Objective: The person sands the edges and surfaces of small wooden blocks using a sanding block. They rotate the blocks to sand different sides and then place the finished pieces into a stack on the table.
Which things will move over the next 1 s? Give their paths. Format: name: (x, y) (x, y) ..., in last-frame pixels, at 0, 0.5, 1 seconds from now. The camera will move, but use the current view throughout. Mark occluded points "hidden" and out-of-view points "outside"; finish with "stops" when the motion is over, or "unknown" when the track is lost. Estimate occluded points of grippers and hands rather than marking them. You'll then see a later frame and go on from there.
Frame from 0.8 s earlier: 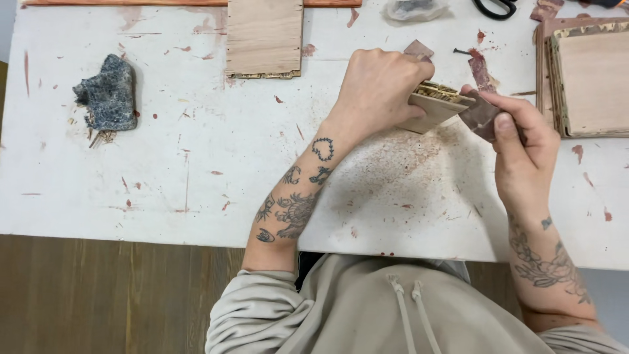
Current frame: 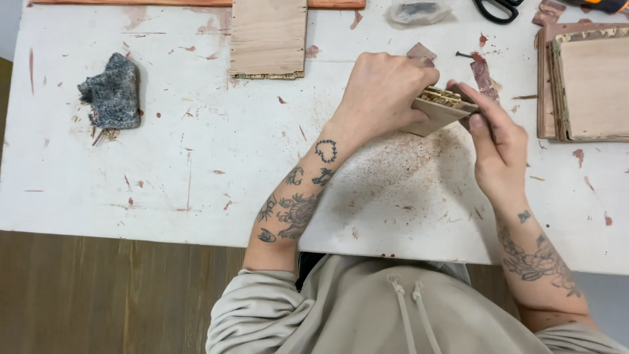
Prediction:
brown sanding block: (465, 104) (473, 115) (466, 102)

